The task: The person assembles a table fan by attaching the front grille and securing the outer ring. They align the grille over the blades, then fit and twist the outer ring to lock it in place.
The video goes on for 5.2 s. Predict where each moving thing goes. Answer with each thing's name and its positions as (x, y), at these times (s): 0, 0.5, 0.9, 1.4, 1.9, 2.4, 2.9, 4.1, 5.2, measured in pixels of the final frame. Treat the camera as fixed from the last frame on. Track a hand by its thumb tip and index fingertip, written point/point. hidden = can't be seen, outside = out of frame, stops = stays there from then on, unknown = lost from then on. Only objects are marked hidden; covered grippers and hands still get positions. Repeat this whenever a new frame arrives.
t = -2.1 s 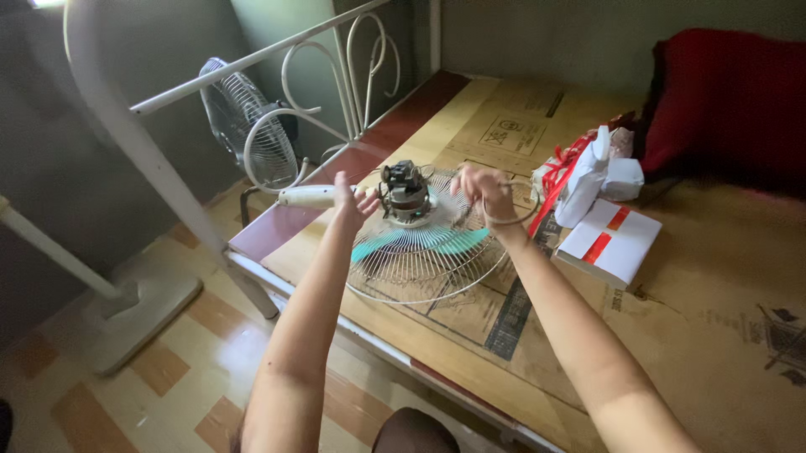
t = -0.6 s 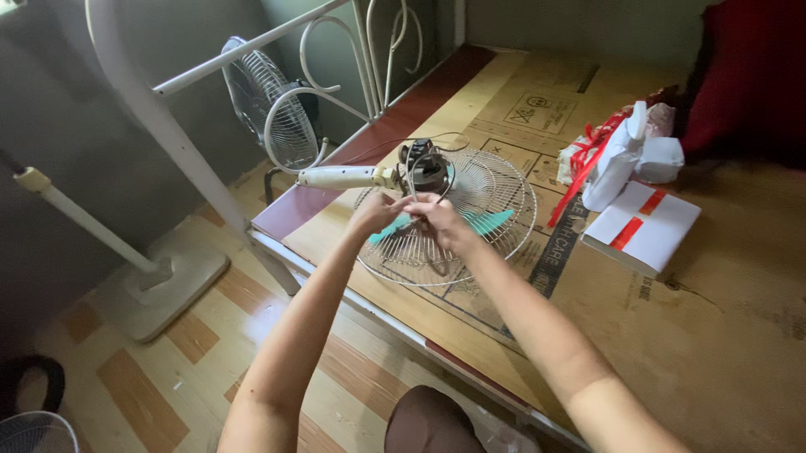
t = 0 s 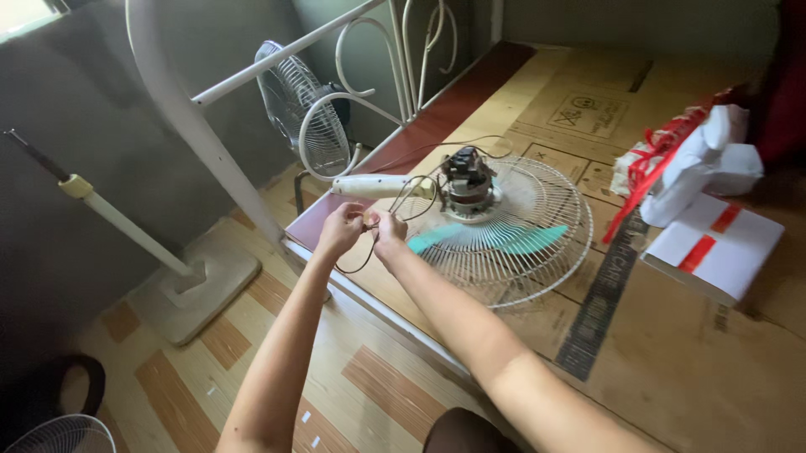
fan head with teal blades: (471, 211) (471, 211) (479, 195) (476, 200) (493, 194) (509, 189) (504, 138) (478, 111) (501, 183)
fan power cord: (378, 229) (387, 193) (386, 190) (386, 200) (384, 227) (399, 261) (417, 264) (414, 288) (461, 300)
left hand: (358, 218)/(359, 208) (356, 198)/(358, 180) (378, 196)/(375, 148) (381, 199)/(372, 165) (388, 209)/(387, 175) (405, 230)/(386, 207) (412, 230)/(391, 215) (439, 228)/(441, 222) (487, 269)/(490, 280)
right hand: (375, 207)/(380, 211) (393, 182)/(399, 185) (389, 182)/(404, 179) (387, 186)/(403, 180) (395, 187)/(417, 183) (396, 207)/(397, 204) (395, 194)/(415, 181) (415, 203)/(461, 167) (462, 257)/(467, 251)

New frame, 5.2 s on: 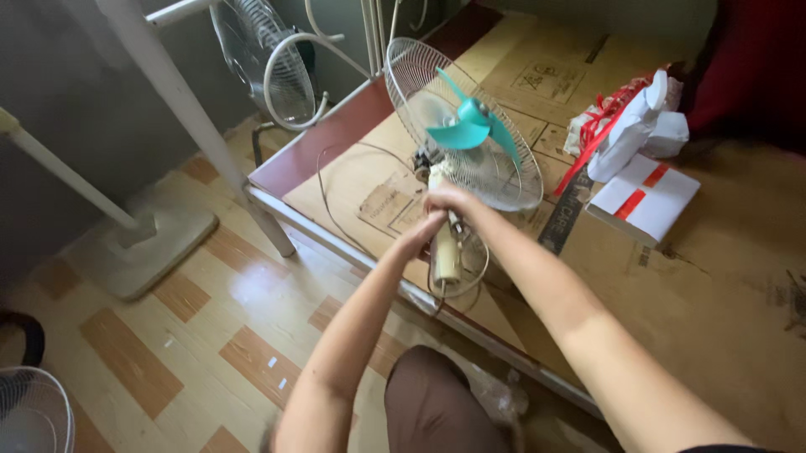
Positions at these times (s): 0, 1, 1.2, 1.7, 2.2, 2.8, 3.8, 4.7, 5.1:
fan head with teal blades: (458, 141) (459, 156) (459, 159) (449, 139) (449, 139) (449, 139) (449, 139) (450, 145) (444, 155)
fan power cord: (422, 245) (388, 257) (378, 243) (335, 242) (333, 210) (336, 205) (329, 217) (341, 214) (361, 213)
left hand: (445, 215)/(447, 228) (409, 243)/(410, 244) (361, 221)/(366, 221) (302, 185)/(305, 185) (296, 141)/(298, 137) (333, 136)/(314, 137) (338, 212)/(323, 222) (358, 208)/(333, 195) (392, 229)/(353, 190)
right hand: (423, 208)/(428, 204) (417, 228)/(431, 228) (431, 253)/(438, 232) (351, 254)/(371, 246) (327, 216)/(323, 224) (348, 198)/(343, 200) (350, 230)/(352, 227) (379, 217)/(378, 197) (406, 234)/(423, 211)

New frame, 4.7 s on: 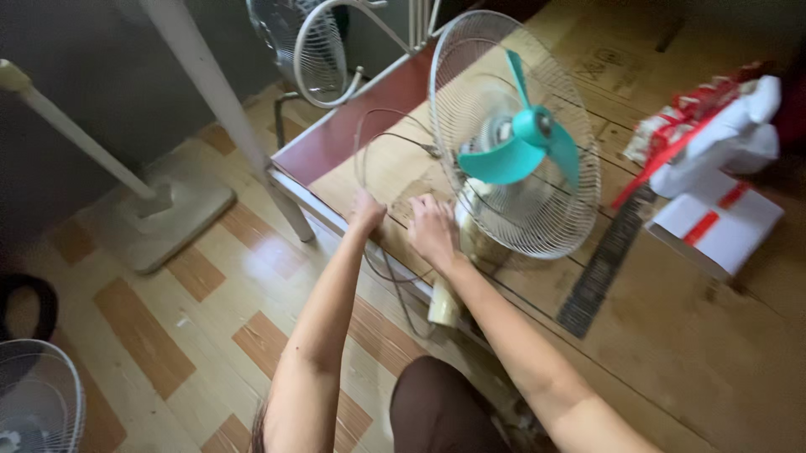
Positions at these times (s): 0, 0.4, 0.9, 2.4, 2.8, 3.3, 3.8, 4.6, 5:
fan head with teal blades: (504, 151) (493, 160) (508, 152) (515, 132) (512, 131) (512, 140) (518, 140) (505, 95) (413, 106)
fan power cord: (368, 208) (391, 212) (429, 224) (416, 200) (402, 206) (360, 205) (364, 216) (403, 196) (449, 162)
left hand: (386, 202)/(361, 186) (424, 233)/(385, 186) (459, 231)/(448, 227) (417, 177)/(419, 140) (445, 175)/(447, 173) (382, 169)/(361, 141) (353, 216)/(339, 220) (398, 159)/(370, 136) (284, 200)/(281, 201)
right hand: (412, 223)/(413, 200) (440, 244)/(460, 218) (466, 224)/(467, 225) (504, 191)/(488, 203) (500, 189)/(487, 200) (494, 196)/(477, 200) (485, 208)/(479, 213) (484, 191)/(479, 198) (416, 207)/(413, 204)

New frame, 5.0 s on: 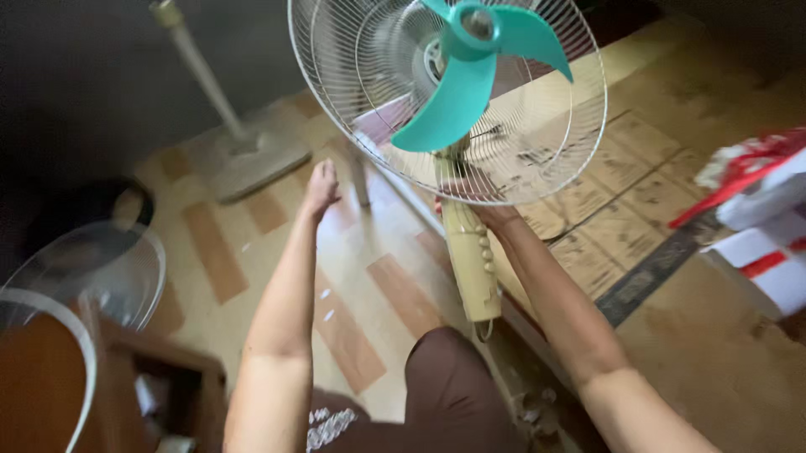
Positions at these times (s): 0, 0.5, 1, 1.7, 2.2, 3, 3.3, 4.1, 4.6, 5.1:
fan head with teal blades: (456, 88) (308, 162) (259, 222) (250, 227) (246, 223) (252, 225) (246, 227) stops
left hand: (331, 162)/(330, 166) (152, 219)/(204, 193) (183, 278)/(183, 266) (215, 290)/(200, 273) (205, 279)/(192, 271) (202, 267)/(192, 258) (196, 270)/(185, 263) (273, 206)/(251, 188) (403, 176)/(401, 154) (330, 186)/(328, 170)
right hand: (442, 186)/(441, 184) (327, 266)/(322, 240) (279, 289)/(283, 273) (271, 277)/(282, 251) (265, 276)/(275, 251) (277, 291)/(284, 272) (272, 297)/(279, 284) (322, 200)/(315, 197) (451, 185)/(458, 161) (379, 164)/(368, 137)

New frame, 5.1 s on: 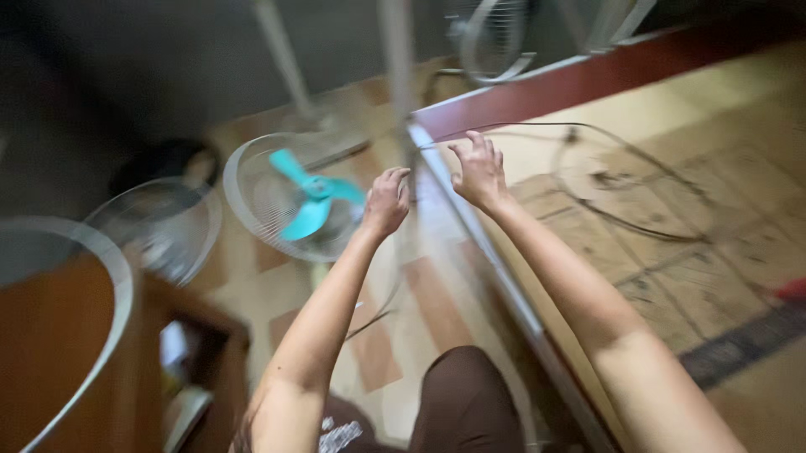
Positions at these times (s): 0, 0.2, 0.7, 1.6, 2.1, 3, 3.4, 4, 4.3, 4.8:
white front grille with cream cap: (151, 233) (151, 233) (151, 233) (123, 256) (124, 252) (46, 177) (90, 156) (176, 150) (187, 147) (207, 142)
left hand: (404, 189)/(405, 172) (300, 199)/(301, 185) (140, 235)/(145, 221) (95, 254)/(96, 254) (80, 267)/(75, 261) (84, 270)/(94, 276) (91, 264)/(95, 267) (108, 163)/(91, 142) (140, 145)/(123, 135) (113, 189)/(99, 202)
right hand: (457, 175)/(452, 145) (354, 189)/(340, 160) (221, 240)/(194, 225) (190, 283)/(167, 282) (181, 278)/(173, 281) (81, 162)/(79, 166) (146, 115)/(138, 124) (260, 128)/(250, 130) (269, 128)/(259, 130) (292, 139)/(281, 136)

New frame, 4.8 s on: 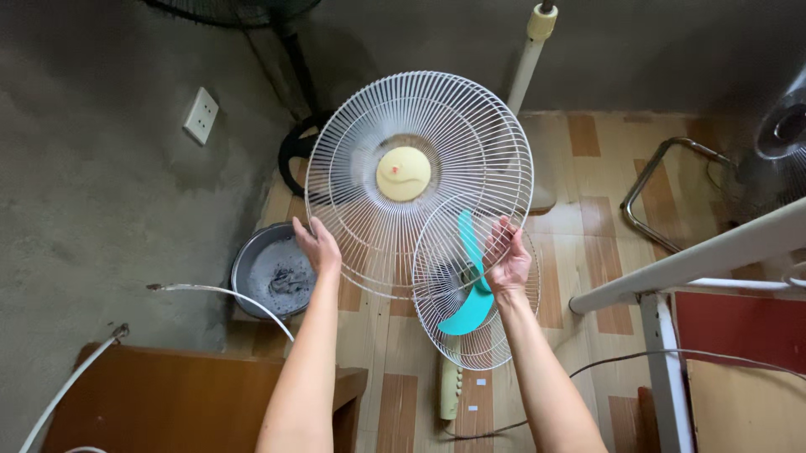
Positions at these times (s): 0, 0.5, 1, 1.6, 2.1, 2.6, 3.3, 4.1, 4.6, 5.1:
white front grille with cream cap: (416, 180) (411, 180) (448, 246) (498, 321) (535, 321) (498, 309) (514, 292) (491, 288) (484, 289) (480, 286)
left hand: (313, 218)/(294, 218) (313, 254)/(341, 260) (331, 247)/(351, 269) (395, 305)/(403, 300) (465, 330)/(462, 302) (433, 311)/(415, 284) (438, 268)/(420, 240) (418, 260)/(417, 246) (409, 270)/(408, 257) (407, 265)/(405, 256)
right hand: (522, 231)/(510, 223) (512, 245)/(499, 233) (554, 275)/(539, 275) (585, 349)/(571, 337) (597, 350)/(572, 337) (570, 333)/(563, 328) (591, 331)/(591, 331) (557, 322)/(548, 313) (549, 316)/(540, 313) (548, 310)/(536, 317)

